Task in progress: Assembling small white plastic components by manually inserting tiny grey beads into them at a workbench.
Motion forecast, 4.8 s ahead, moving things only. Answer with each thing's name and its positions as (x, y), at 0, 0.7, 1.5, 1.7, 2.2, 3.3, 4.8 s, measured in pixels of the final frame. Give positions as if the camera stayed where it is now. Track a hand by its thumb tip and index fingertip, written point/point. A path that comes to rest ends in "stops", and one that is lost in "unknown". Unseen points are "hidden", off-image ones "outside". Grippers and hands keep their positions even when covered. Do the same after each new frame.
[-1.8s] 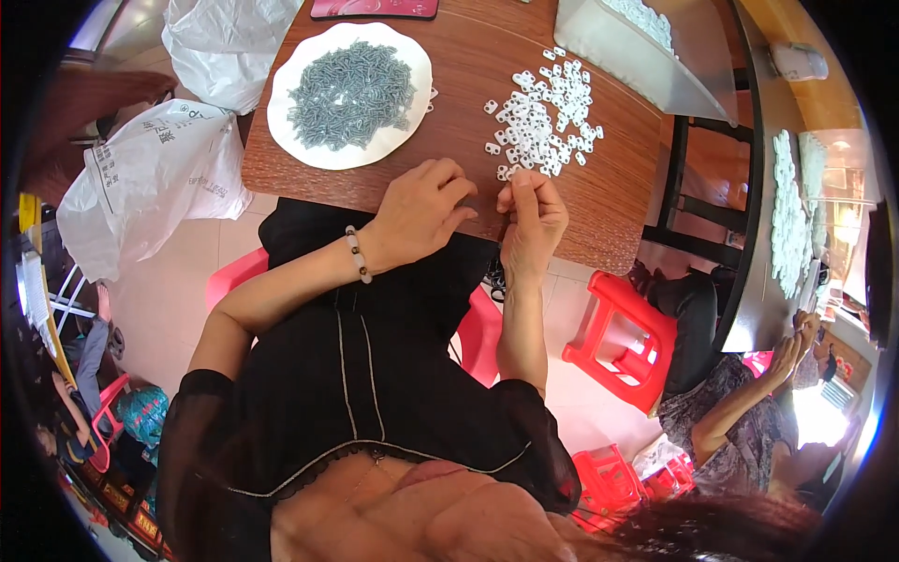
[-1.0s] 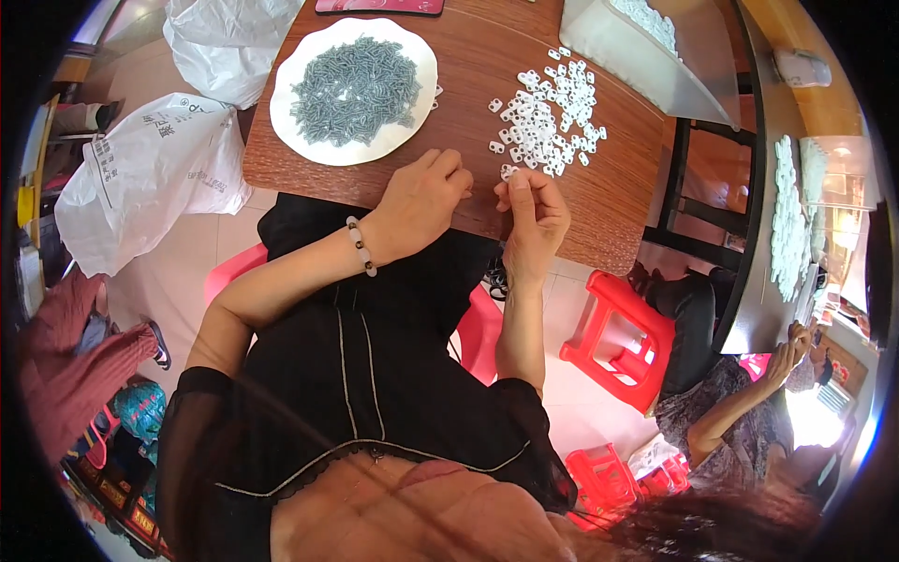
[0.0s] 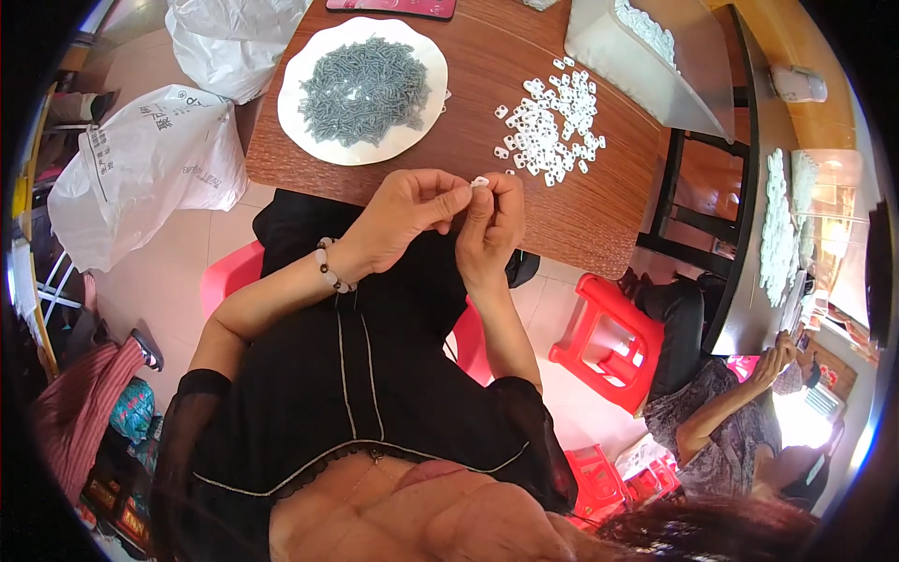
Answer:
small white plastic piece: (479, 183) (471, 191) (467, 194) (462, 194) (457, 197) (461, 190) (488, 192)
tiny grey pin: hidden (457, 186) (457, 193) (455, 193) (453, 194) (454, 189) (478, 186)
left hand: (464, 188)/(470, 202) (450, 182)/(448, 182) (448, 189)/(443, 189) (448, 190)/(444, 188) (446, 194)/(441, 191) (447, 187)/(449, 189) (495, 83)/(505, 76)
right hand: (477, 186)/(477, 190) (480, 193)/(477, 197) (472, 197)/(475, 202) (468, 197)/(472, 201) (463, 198)/(467, 203) (468, 192)/(467, 200) (493, 193)/(491, 202)

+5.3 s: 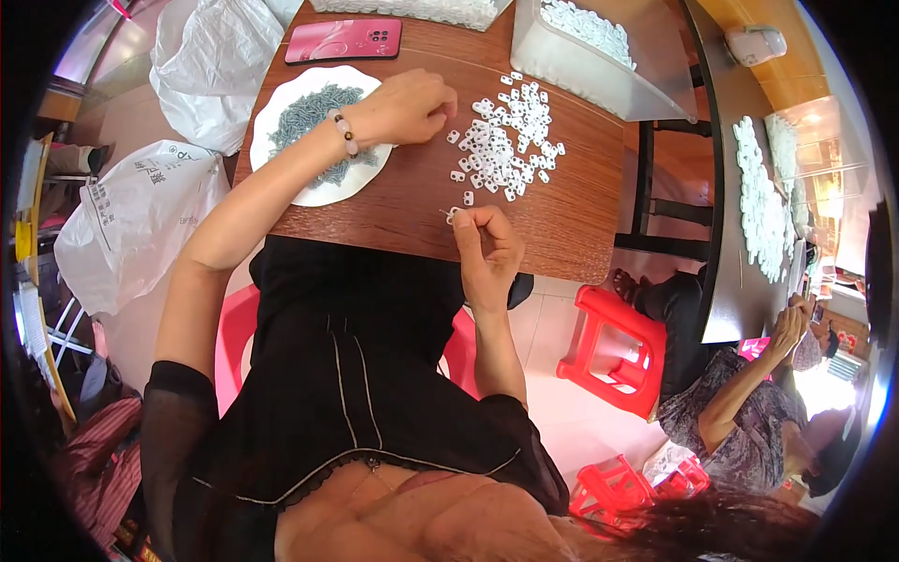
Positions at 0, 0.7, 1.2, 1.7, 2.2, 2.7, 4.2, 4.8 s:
small white plastic piece: (454, 215) (450, 217) (449, 216) (457, 214) (468, 211) (471, 211) (436, 221) (434, 222)
tiny grey pin: (444, 211) (440, 213) (439, 213) (448, 210) (460, 207) (462, 207) (426, 217) (425, 218)
small white plastic piece: hidden hidden (484, 130) (433, 188) (434, 214) (436, 213) (413, 208) (416, 211)
left hand: (441, 117)/(445, 115) (467, 135)/(464, 125) (477, 138)/(470, 129) (425, 187)/(433, 189) (434, 213)/(435, 203) (427, 215)/(434, 206) (403, 203)/(418, 211) (406, 207)/(420, 212)
right hand: (459, 219)/(458, 225) (454, 219)/(455, 226) (453, 218)/(454, 227) (463, 214)/(456, 223) (477, 211)/(469, 220) (479, 213)/(471, 219) (440, 220)/(439, 225) (439, 221)/(440, 226)

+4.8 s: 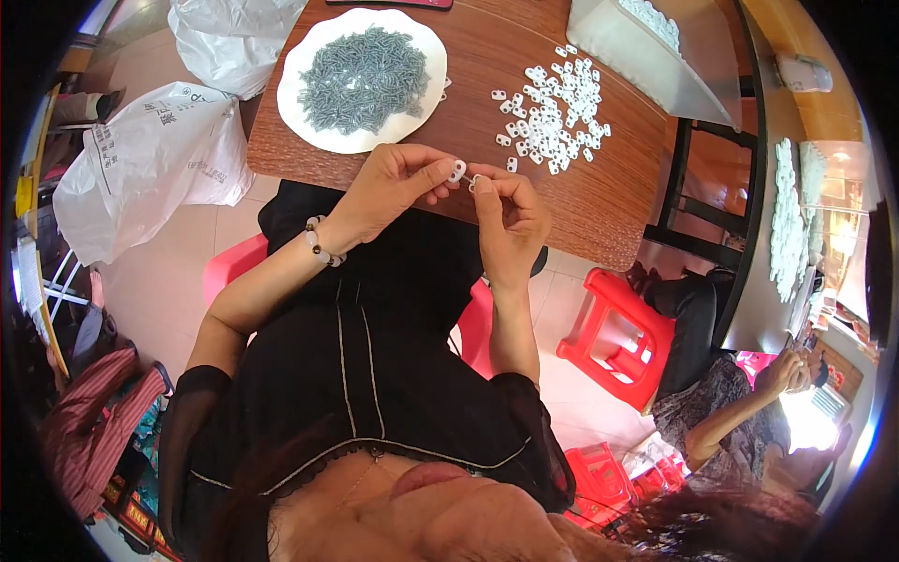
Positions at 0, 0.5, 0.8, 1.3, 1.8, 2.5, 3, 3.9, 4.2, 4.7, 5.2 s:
small white plastic piece: (476, 184) (475, 183) (475, 183) (464, 180) (474, 217) (473, 225) (468, 231) (484, 189) (479, 190) (473, 189) (470, 189)
small white plastic piece: (458, 170) (457, 170) (458, 171) (458, 179) (468, 207) (470, 215) (467, 225) (482, 187) (477, 188) (471, 187) (468, 186)
left hand: (449, 164)/(460, 171) (449, 165)/(460, 172) (450, 166)/(460, 172) (455, 175)/(461, 178) (467, 201)/(462, 216) (466, 213)/(460, 235) (465, 225)/(460, 239) (471, 187)/(477, 205) (469, 184)/(469, 205) (463, 185)/(467, 205) (457, 189)/(468, 201)
right hand: (482, 183)/(482, 189) (481, 184)/(481, 190) (481, 184)/(481, 190) (467, 187)/(473, 191) (470, 230)/(459, 173) (471, 244)/(457, 188) (461, 252)/(449, 195) (504, 197)/(464, 162) (497, 198)/(461, 158) (491, 196)/(454, 161) (487, 195)/(446, 162)

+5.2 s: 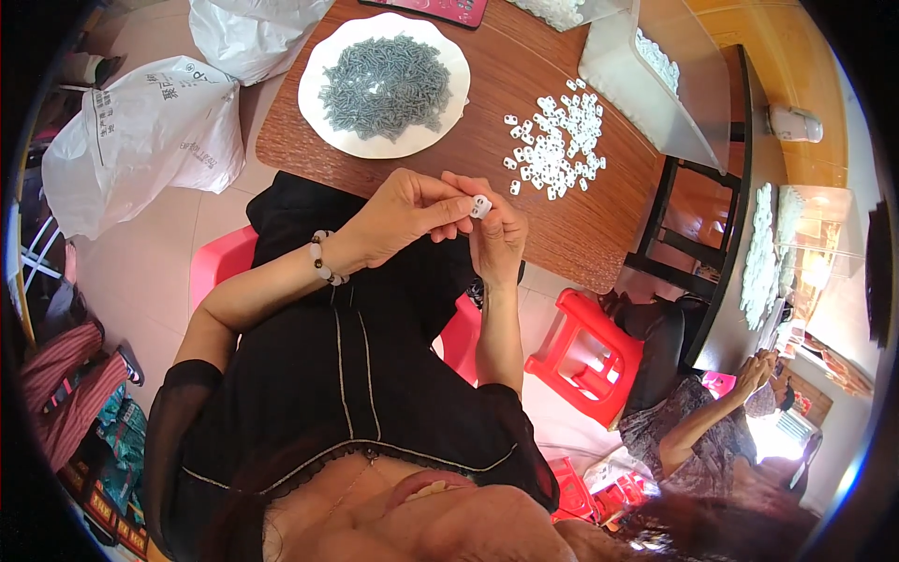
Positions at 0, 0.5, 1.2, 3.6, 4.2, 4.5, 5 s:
small white plastic piece: (480, 208) (485, 190) (683, 65) hidden hidden hidden hidden
small white plastic piece: (479, 205) (486, 189) (683, 63) hidden hidden hidden hidden
left hand: (470, 207)/(476, 219) (464, 192)/(469, 206) (448, 187)/(453, 201) outside outside outside outside
right hand: (498, 216)/(459, 179) (484, 191)/(476, 174) (680, 71)/(686, 70) (604, 156)/(602, 155) (601, 155)/(599, 157) stops

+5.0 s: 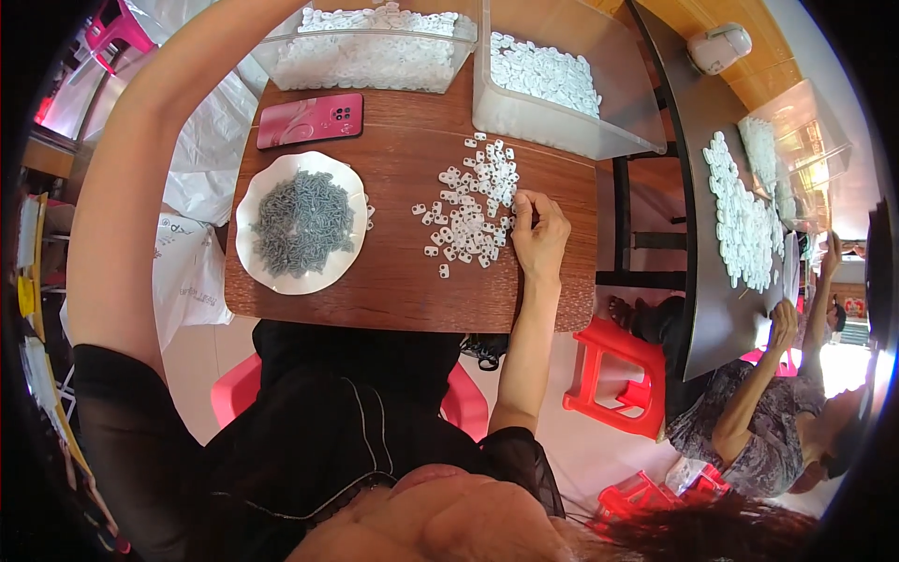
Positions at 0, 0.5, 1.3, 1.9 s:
handful of white plastic pieces: hidden hidden (453, 176) (456, 201)
left hand: (388, 6)/(380, 2) (420, 3)/outside (438, 185)/(438, 172) (463, 217)/(471, 178)

